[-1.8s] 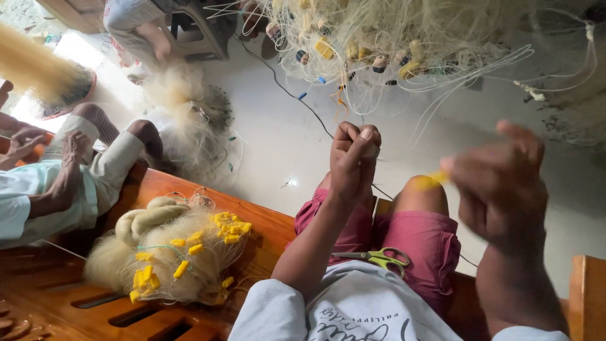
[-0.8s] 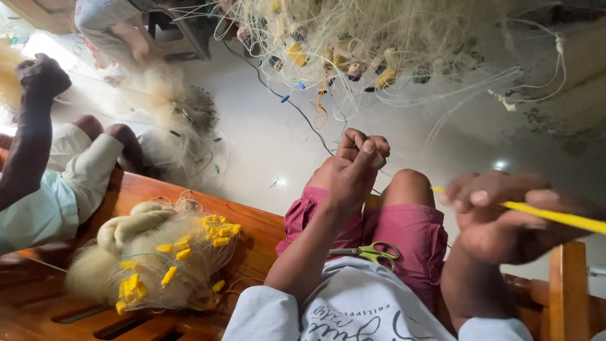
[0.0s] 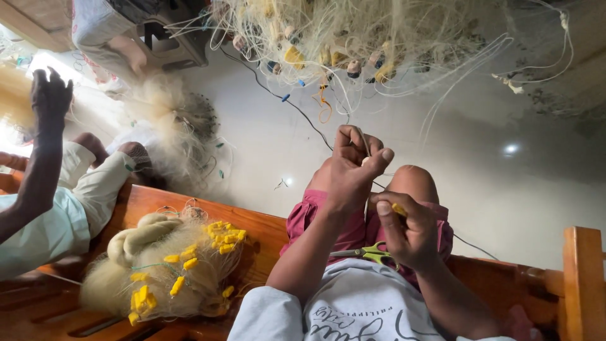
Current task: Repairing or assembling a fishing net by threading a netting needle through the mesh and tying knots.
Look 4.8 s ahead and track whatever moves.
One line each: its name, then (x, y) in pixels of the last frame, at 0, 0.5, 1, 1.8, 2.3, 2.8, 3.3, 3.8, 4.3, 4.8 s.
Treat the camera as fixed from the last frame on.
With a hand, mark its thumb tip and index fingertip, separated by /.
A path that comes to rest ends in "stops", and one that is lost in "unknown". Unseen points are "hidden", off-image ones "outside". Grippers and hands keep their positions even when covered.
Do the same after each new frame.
yellow netting needle: (400, 210) (435, 181) (455, 219) (441, 130) (371, 153) (495, 177) (432, 192) (438, 176) (452, 166) (453, 154)
small beige and gray net float: (366, 162) hidden hidden hidden hidden (374, 158) (388, 156) (390, 161) (396, 163) (398, 153)
left hand: (390, 152)/(360, 145) (376, 135)/(381, 126) (373, 151)/(367, 137) (346, 140)/(349, 135) (374, 157)/(373, 145) (366, 145)/(370, 133) (379, 150)/(380, 131) (380, 154)/(391, 145) (393, 173)/(391, 149) (398, 164)/(399, 136)
right hand: (381, 199)/(370, 199) (416, 182)/(404, 179) (448, 232)/(438, 219) (412, 129)/(397, 128) (373, 159)/(373, 136) (485, 192)/(492, 174) (410, 185)/(401, 182) (405, 169)/(403, 164) (419, 158)/(412, 157) (424, 149)/(416, 154)

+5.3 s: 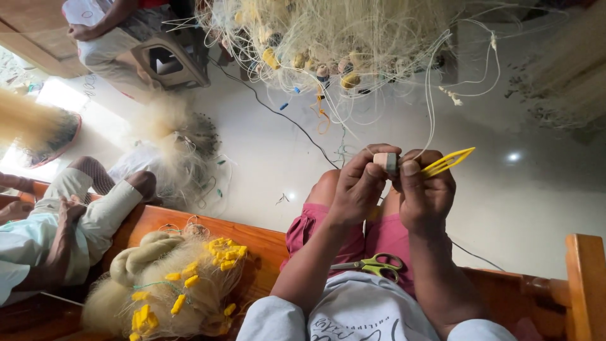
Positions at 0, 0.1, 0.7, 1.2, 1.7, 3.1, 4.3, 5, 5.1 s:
yellow netting needle: (443, 164) (448, 163) (444, 154) (433, 158) (439, 183) (390, 197) (357, 265) (347, 291) (346, 288)
small beige and gray net float: (385, 162) (385, 162) (379, 160) (374, 163) (370, 167) (358, 168) (355, 165) stops
left hand: (369, 163)/(392, 146) (372, 166)/(396, 147) (363, 168)/(382, 147) (365, 164)/(380, 145) (363, 173)/(369, 156) (351, 169)/(352, 155) (348, 173)/(348, 164) stops
right hand: (407, 162)/(398, 166) (409, 163)/(402, 166) (406, 152)/(399, 158) (396, 160)/(389, 162) (443, 190)/(411, 174) (359, 191)/(355, 197) (361, 269)/(341, 256) (348, 289)/(332, 279) (350, 288)/(330, 275)

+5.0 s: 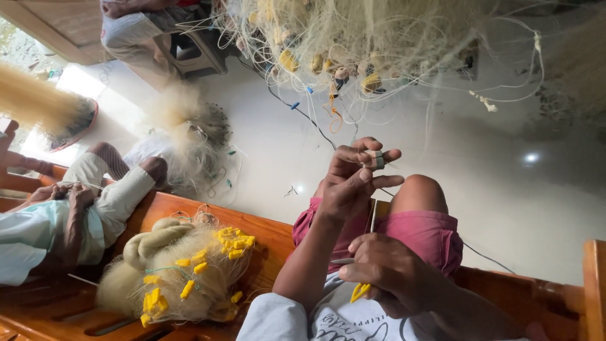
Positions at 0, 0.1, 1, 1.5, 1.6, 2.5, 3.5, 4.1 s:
yellow netting needle: (361, 290) (360, 287) (437, 120) (434, 96) (427, 103) (396, 151) (395, 156) (386, 128)
small beige and gray net float: (374, 159) (374, 159) (372, 158) (369, 161) (368, 162) (368, 162) (346, 145) (347, 149)
left hand: (367, 173)/(364, 163) (366, 172)/(362, 163) (376, 169)/(370, 147) (371, 173)/(367, 149) (370, 173)/(367, 150) (374, 169)/(367, 153) (345, 155)/(337, 146) (345, 150)/(342, 138)
right hand: (362, 288)/(345, 276) (365, 287)/(343, 273) (416, 141)/(395, 141) (416, 118)/(392, 127) (415, 122)/(390, 132) (388, 171)/(371, 153) (379, 167)/(384, 146) (367, 140)/(351, 141)

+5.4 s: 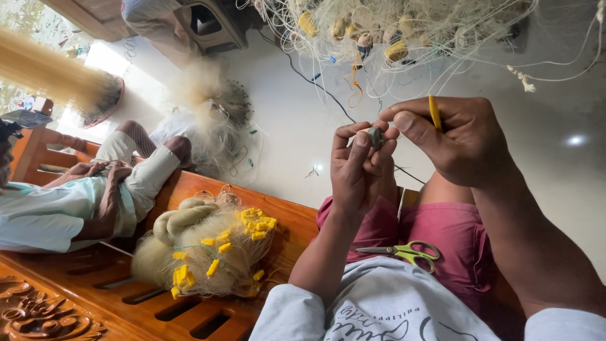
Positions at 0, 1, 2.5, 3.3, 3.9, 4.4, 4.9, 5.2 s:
yellow netting needle: (435, 113) (381, 187) (423, 132) (496, 245) (423, 185) (405, 192) (404, 209) (407, 218)
small beige and gray net float: (373, 138) (379, 146) (387, 145) (391, 139) (383, 141) (376, 136) (374, 140) (384, 153)
left hand: (362, 137)/(365, 128) (388, 154)/(371, 129) (382, 150)/(391, 125) (393, 144)/(389, 123) (386, 147)/(379, 123) (378, 141)/(373, 122) (376, 144)/(370, 125) (385, 157)/(379, 139)
right hand: (397, 117)/(386, 115) (368, 183)/(362, 179) (422, 145)/(412, 120) (518, 283)/(513, 270) (396, 188)/(393, 179) (394, 185)/(383, 187) (392, 199)/(382, 200) (388, 212)/(388, 212)

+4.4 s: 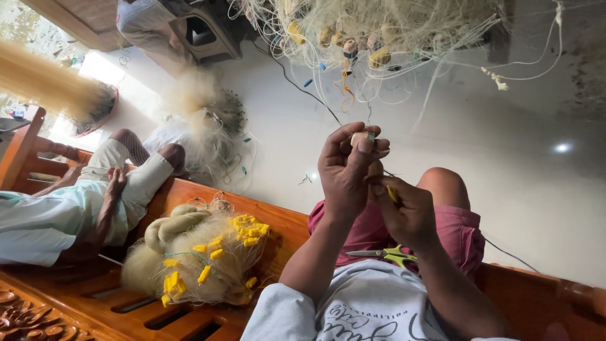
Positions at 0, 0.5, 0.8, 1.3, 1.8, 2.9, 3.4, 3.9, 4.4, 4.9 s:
yellow netting needle: (392, 194) (391, 210) (394, 219) (415, 249) (452, 182) (384, 139) (400, 248) (389, 149) (435, 171) (492, 246)
small beige and gray net float: (363, 140) (361, 144) (371, 157) (375, 165) (347, 161) (358, 171) (338, 177) (347, 175) (367, 166) (351, 159)
left hand: (365, 145)/(360, 127) (362, 148)/(357, 130) (372, 160)/(366, 143) (378, 170)/(371, 152) (346, 164)/(349, 145) (370, 180)/(362, 169) (352, 179)/(345, 173) (357, 183)/(350, 172) (377, 173)/(371, 164) (369, 172)/(352, 156)
right hand: (381, 188)/(370, 189) (379, 201)/(370, 202) (376, 213)/(376, 213) (390, 230)/(381, 228) (456, 192)/(428, 166) (392, 141)/(388, 137) (412, 254)/(402, 242) (394, 153)/(394, 145) (429, 178)/(436, 155) (505, 236)/(511, 221)

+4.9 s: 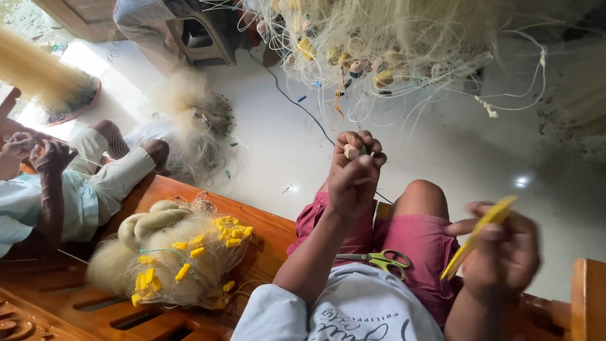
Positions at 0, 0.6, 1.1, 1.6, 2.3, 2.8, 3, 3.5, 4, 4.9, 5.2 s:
yellow netting needle: (477, 237) (386, 153) (395, 166) (451, 247) (458, 247) (419, 239) (406, 238) (411, 227) (374, 276) (446, 115) (391, 126)
small beige and gray net float: (354, 152) (346, 161) (363, 158) (386, 158) (369, 154) (365, 162) (364, 165) (364, 168) (371, 156) (360, 128) (373, 135)
left hand: (370, 165)/(355, 149) (392, 179)/(350, 160) (365, 151)/(368, 156) (392, 165)/(389, 152) (373, 160)/(369, 148) (370, 169)/(366, 158) (369, 171)/(367, 161) (370, 174)/(365, 161) (388, 166)/(372, 151) (369, 128)/(361, 126) (384, 135)/(375, 126)
right hand: (490, 226)/(494, 215) (392, 156)/(388, 148) (398, 170)/(396, 151) (465, 276)/(462, 288) (444, 245)/(450, 236) (412, 241)/(408, 231) (407, 243)/(396, 231) (408, 230)/(399, 221) (374, 275)/(366, 255) (421, 116)/(407, 106) (396, 140)/(404, 104)

